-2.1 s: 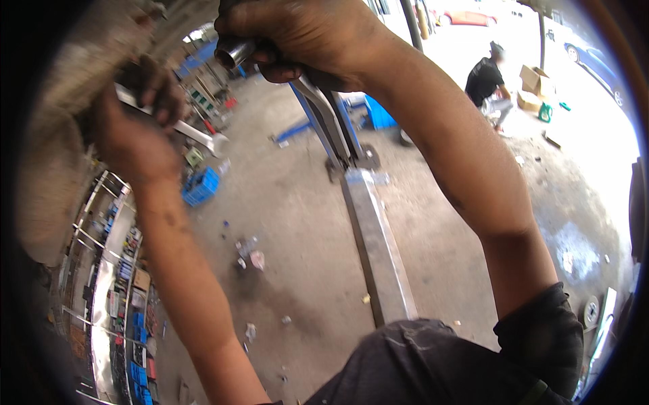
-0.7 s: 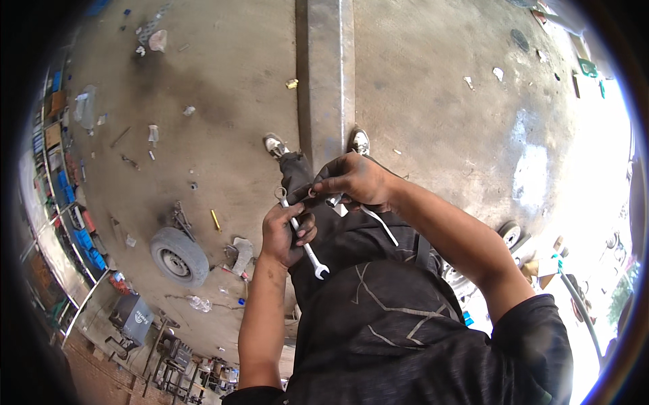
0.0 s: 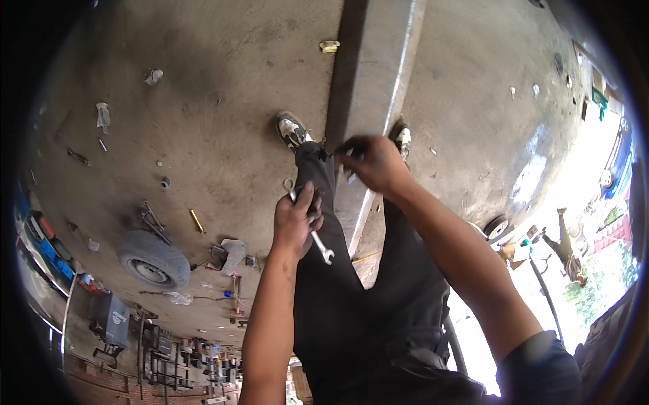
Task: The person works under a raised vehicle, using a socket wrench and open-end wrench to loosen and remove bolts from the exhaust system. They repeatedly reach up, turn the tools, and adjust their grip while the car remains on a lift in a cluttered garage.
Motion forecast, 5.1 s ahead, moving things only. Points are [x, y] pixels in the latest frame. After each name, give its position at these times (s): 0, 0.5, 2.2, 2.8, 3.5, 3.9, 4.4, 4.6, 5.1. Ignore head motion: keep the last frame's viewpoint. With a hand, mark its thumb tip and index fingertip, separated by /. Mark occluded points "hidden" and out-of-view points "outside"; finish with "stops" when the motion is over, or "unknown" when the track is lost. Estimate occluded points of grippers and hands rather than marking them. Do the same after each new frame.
silver combination wrench: [310, 227] [297, 205] hidden hidden hidden outside outside outside [482, 396]
ratchet socket wrench with bent handle: [367, 170] hidden hidden hidden hidden outside hidden hidden hidden
small metal nut: [358, 112] [309, 59] hidden hidden hidden hidden hidden hidden hidden
left hand: [313, 185]/[318, 198] [311, 199]/[320, 204] [574, 286]/[569, 273] [505, 312]/[512, 298] outside unknown
right hand: [342, 157]/[344, 150] [309, 60]/[314, 55] [515, 256]/[509, 210] unknown

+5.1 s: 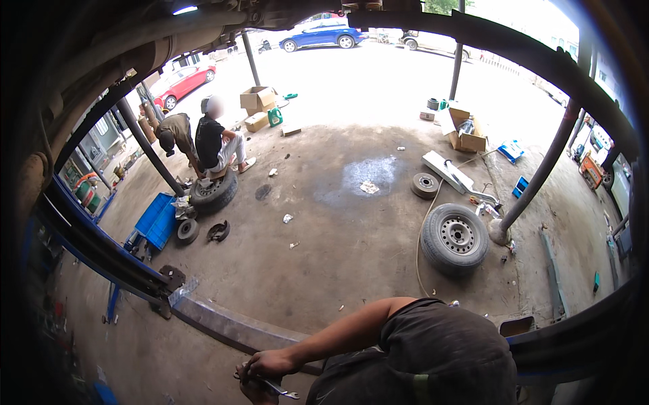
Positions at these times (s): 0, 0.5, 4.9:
silver combination wrench: [266, 384] [261, 402] hidden
left hand: [235, 368]/[250, 364] [223, 387]/[242, 384] unknown
right hand: [255, 381]/[244, 378] [257, 392]/[232, 388] unknown

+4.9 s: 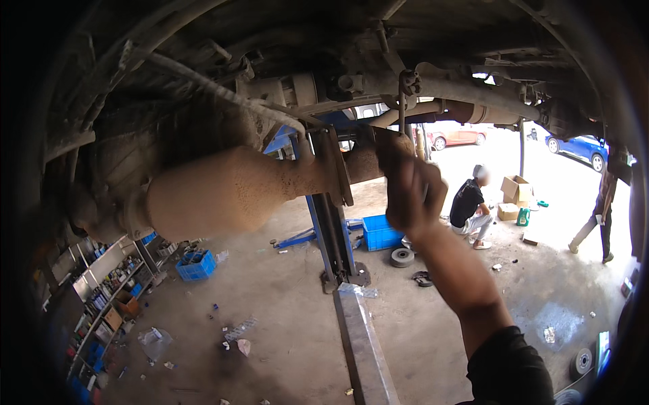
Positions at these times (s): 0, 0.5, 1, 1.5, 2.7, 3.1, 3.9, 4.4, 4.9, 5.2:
silver combination wrench: hidden hidden hidden [364, 336] [309, 74] [301, 77] [301, 82] [301, 82] [314, 87] [325, 85]
ratchet socket wrench with bent handle: [404, 167] [417, 148] [385, 179] [385, 179] [385, 179] [385, 179] [384, 181] [367, 94] [378, 103] [391, 116]
right hand: [379, 143]/[385, 123] [395, 138]/[393, 132] [430, 199]/[431, 198] [374, 355]/[382, 350] [313, 110]/[309, 105] [303, 115]/[303, 110] [383, 217]/[376, 193] [345, 56]/[341, 54] [354, 93]/[360, 84] [392, 84]/[382, 104]

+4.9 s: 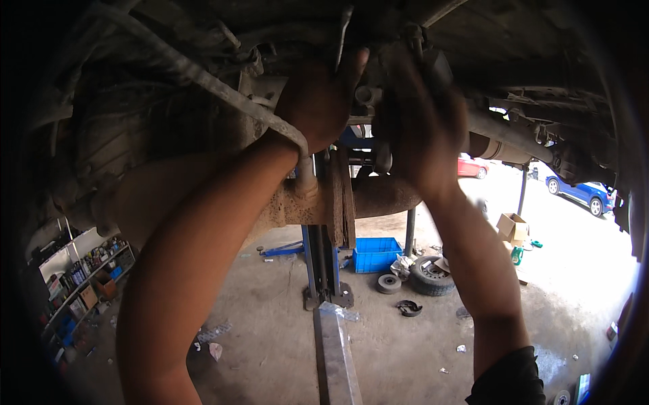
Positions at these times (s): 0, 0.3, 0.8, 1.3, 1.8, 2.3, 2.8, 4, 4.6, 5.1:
silver combination wrench: [331, 91] [344, 91] [325, 90] [321, 93] [330, 85] [338, 89] [341, 90] [331, 97] [332, 102] [335, 102]
ratchet socket wrench with bent handle: [411, 122] [427, 142] [398, 110] [401, 112] [400, 111] [394, 112] [392, 110] [414, 206] [423, 176] [431, 181]
exhaust flange bolt: [354, 158] [354, 160] [344, 161] [354, 160] [364, 155] [359, 161] [361, 163] [357, 170] [358, 169] [365, 169]
left hand: [369, 75]/[334, 96] [362, 96]/[375, 51] [324, 90]/[351, 45] [338, 101]/[346, 66] [344, 106]/[352, 67] [341, 114]/[365, 79] [369, 85]/[362, 82] [344, 104]/[345, 76] [352, 87]/[336, 112] [343, 104]/[344, 90]
right hand: [380, 105]/[389, 96] [432, 101]/[414, 124] [393, 62]/[378, 79] [387, 86]/[411, 49] [389, 93]/[404, 82] [395, 148]/[406, 123] [394, 97]/[395, 91] [382, 193]/[391, 181] [380, 152]/[382, 146] [409, 178]/[403, 139]

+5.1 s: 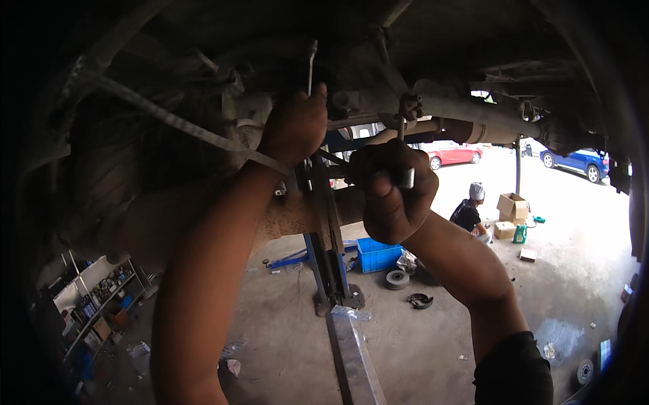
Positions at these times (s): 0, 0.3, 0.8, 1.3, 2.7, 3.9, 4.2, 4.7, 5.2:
silver combination wrench: [308, 111] [298, 107] [310, 110] [299, 110] [284, 115] [293, 108] [290, 109] [292, 111] [298, 110]
ratchet socket wrench with bent handle: [390, 174] [342, 122] [353, 117] [370, 212] [346, 123] [366, 221] [336, 130] [338, 134] [343, 128]
exhaust flange bolt: [334, 172] [326, 168] [330, 169] hidden [318, 177] [317, 176] [317, 176] [316, 175] [323, 173]
left hand: [316, 112]/[316, 98] [307, 115]/[319, 90] [312, 113]/[319, 92] [315, 89]/[306, 128] [306, 90]/[296, 124] [317, 88]/[304, 122] [314, 90]/[303, 123] [312, 91]/[304, 124] [320, 88]/[303, 119]
right hand: [374, 174]/[362, 139] [334, 103]/[333, 97] [324, 112]/[326, 100] [333, 218]/[351, 207] [323, 103]/[323, 124] [336, 241]/[340, 227] [330, 97]/[330, 99] [334, 85]/[328, 93] [342, 68]/[335, 85]

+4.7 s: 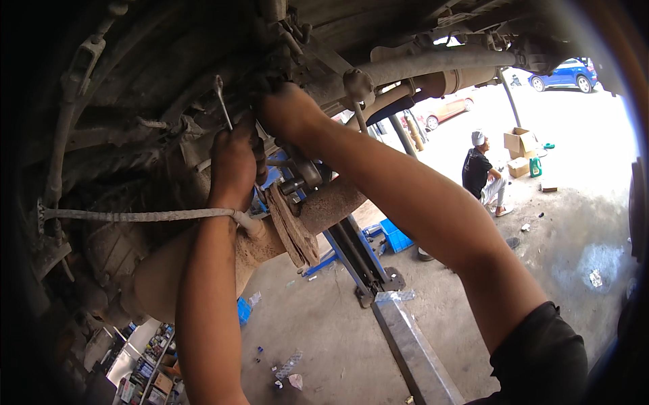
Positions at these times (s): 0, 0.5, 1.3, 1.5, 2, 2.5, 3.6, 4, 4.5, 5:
silver combination wrench: [235, 140] [241, 136] [258, 134] [257, 135] [255, 139] [270, 120] [261, 140] stops
ratchet socket wrench with bent handle: [289, 142] [292, 134] [348, 204] [318, 131] [326, 144] [336, 170] [322, 133] [331, 161] [326, 158] [324, 158]
exhaust flange bolt: [283, 188] [289, 185] [281, 192] [284, 190] [282, 196] hidden hidden [298, 182] stops
left hand: [248, 113]/[251, 147] [253, 107]/[249, 143] [262, 116]/[270, 137] [267, 119]/[272, 138] [260, 122]/[266, 133] [277, 110]/[281, 126] [264, 128]/[265, 140] stops
right hand: [265, 98]/[266, 107] [264, 80]/[270, 96] [310, 192]/[306, 179] [286, 123]/[288, 124] [300, 153]/[298, 132] [308, 174]/[308, 162] [304, 110]/[295, 124] [306, 182]/[320, 167] [305, 189]/[302, 163] [308, 191]/[301, 165]

